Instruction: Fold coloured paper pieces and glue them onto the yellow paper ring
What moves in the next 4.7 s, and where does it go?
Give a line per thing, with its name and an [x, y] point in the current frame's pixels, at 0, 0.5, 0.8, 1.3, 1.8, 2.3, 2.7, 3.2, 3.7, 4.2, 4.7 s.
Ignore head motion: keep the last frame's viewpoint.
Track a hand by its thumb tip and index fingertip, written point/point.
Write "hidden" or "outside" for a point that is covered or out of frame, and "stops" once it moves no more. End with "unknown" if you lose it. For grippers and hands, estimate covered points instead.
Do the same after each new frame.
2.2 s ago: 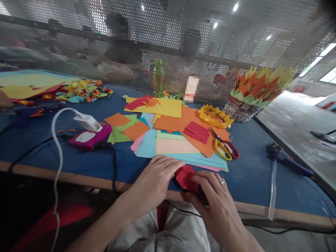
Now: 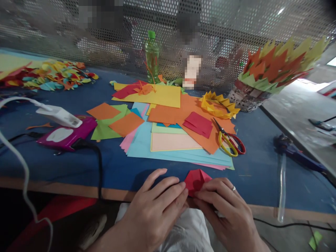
folded red paper piece: [197, 182] [195, 180] [195, 179] [195, 180] [197, 180] [197, 181] [197, 182] [196, 190] [197, 193] stops
left hand: [183, 201]/[191, 192] [179, 202]/[184, 198] [181, 203]/[191, 194] [184, 201]/[189, 190] [185, 199]/[189, 191] [180, 199]/[188, 192] [181, 197]/[188, 191] [181, 202]/[187, 192] [191, 212]/[191, 192] [197, 216]/[192, 191] [195, 214]/[191, 191]
right hand: [200, 196]/[196, 198] [200, 190]/[202, 196] [200, 188]/[203, 197] [200, 189]/[204, 197] [206, 186]/[202, 174] [212, 188]/[202, 179] [205, 179]/[197, 167] [195, 179]/[192, 185] [197, 181]/[191, 183] [202, 185]/[192, 185] [205, 196]/[193, 187]

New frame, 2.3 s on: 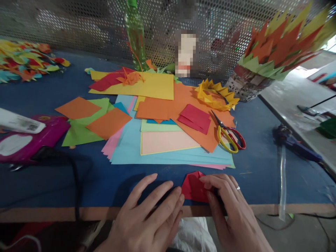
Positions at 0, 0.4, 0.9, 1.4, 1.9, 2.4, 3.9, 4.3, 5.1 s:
folded red paper piece: [195, 187] [196, 189] [195, 198] [196, 201] [196, 201] [197, 202] [197, 202] [198, 200] [202, 199]
left hand: [177, 211]/[186, 201] [178, 210]/[186, 201] [178, 214]/[185, 201] [190, 221]/[190, 201] [196, 225]/[190, 199] [194, 222]/[189, 199] [203, 225]/[192, 193] [206, 222]/[191, 189] [204, 223]/[192, 190]
right hand: [212, 193]/[201, 184] [205, 184]/[195, 171] [193, 185]/[190, 193] [196, 188]/[190, 190] [201, 192]/[191, 194] [206, 207]/[192, 194] [207, 205]/[192, 191] [212, 203]/[196, 192] [229, 197]/[210, 190]

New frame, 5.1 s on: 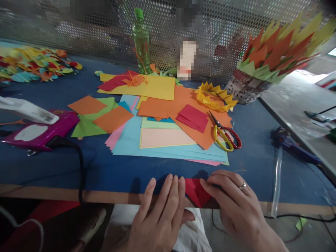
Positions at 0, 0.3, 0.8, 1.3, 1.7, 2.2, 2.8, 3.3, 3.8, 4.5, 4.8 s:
folded red paper piece: [194, 191] [195, 191] [194, 191] [196, 189] [198, 188] [197, 190] [169, 174] [167, 174] [168, 171] stops
left hand: [195, 213]/[185, 182] [195, 211]/[186, 182] [192, 209]/[185, 181] [195, 207]/[198, 192] [198, 206]/[202, 194] [196, 206]/[201, 194] [156, 180]/[170, 182] [163, 186]/[170, 185] [163, 177]/[165, 182] stops
right hand: [220, 191]/[202, 184] [225, 192]/[207, 178] [212, 200]/[199, 186] [208, 203]/[200, 192] [211, 203]/[202, 197] [213, 202]/[201, 196] [181, 182]/[173, 182] [181, 180]/[176, 184] [181, 175]/[180, 180] [179, 173]/[183, 178] [178, 172]/[183, 175]

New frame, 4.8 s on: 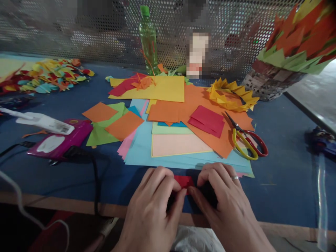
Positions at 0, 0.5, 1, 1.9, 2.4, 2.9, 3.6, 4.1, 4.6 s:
folded red paper piece: [183, 182] [182, 185] [183, 187] [186, 191] [189, 189] [187, 193] [185, 189] [186, 188] [185, 187]
left hand: [178, 188]/[179, 197] [173, 185]/[180, 173] [172, 188]/[182, 174] [172, 204]/[177, 196] [174, 206]/[187, 201] [172, 213]/[189, 205] [174, 213]/[182, 201] [174, 211]/[181, 200] [170, 209]/[181, 198]
right hand: [195, 185]/[200, 189] [198, 185]/[200, 186] [205, 184]/[194, 180] [197, 187]/[189, 193] [206, 210]/[189, 196] [196, 201]/[185, 197] [193, 197]/[188, 198] [192, 188]/[196, 198] [190, 193]/[191, 198]

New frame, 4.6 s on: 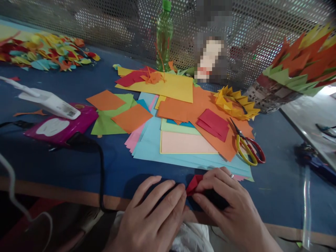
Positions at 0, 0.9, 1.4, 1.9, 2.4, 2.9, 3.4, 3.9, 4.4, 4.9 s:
folded red paper piece: [194, 185] [194, 184] [195, 184] [195, 184] [194, 185] [196, 185] [196, 186] [198, 186] [198, 186] [203, 198]
left hand: [179, 205]/[189, 195] [184, 211]/[192, 197] [184, 211]/[191, 198] [184, 210]/[191, 197] [180, 219]/[184, 205] [190, 214]/[191, 195] [185, 212]/[190, 198] [184, 212]/[189, 199] [189, 211]/[194, 209] [205, 203]/[203, 197]
right hand: [198, 191]/[199, 196] [197, 191]/[196, 200] [198, 190]/[198, 199] [198, 187]/[203, 199] [197, 187]/[203, 198] [198, 187]/[203, 185] [205, 186]/[203, 183] [200, 182]/[203, 174] [213, 179]/[206, 175] [214, 191]/[214, 196]

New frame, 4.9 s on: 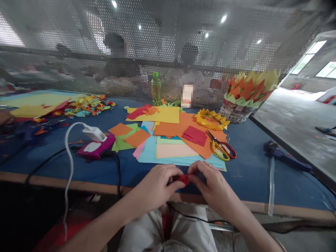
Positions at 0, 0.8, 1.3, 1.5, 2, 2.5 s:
folded red paper piece: [184, 180] [193, 173] [198, 180] [200, 180] [205, 191] [191, 165]
left hand: [185, 182]/[184, 180] [191, 183]/[187, 190] [196, 191]/[188, 196] [200, 195]/[195, 196] [211, 195]/[212, 197] [199, 172]/[191, 175]
right hand: [192, 175]/[191, 178] [197, 170]/[197, 179] [203, 171]/[205, 182] [206, 172]/[209, 183] [209, 179]/[208, 186] [213, 125]/[214, 121]

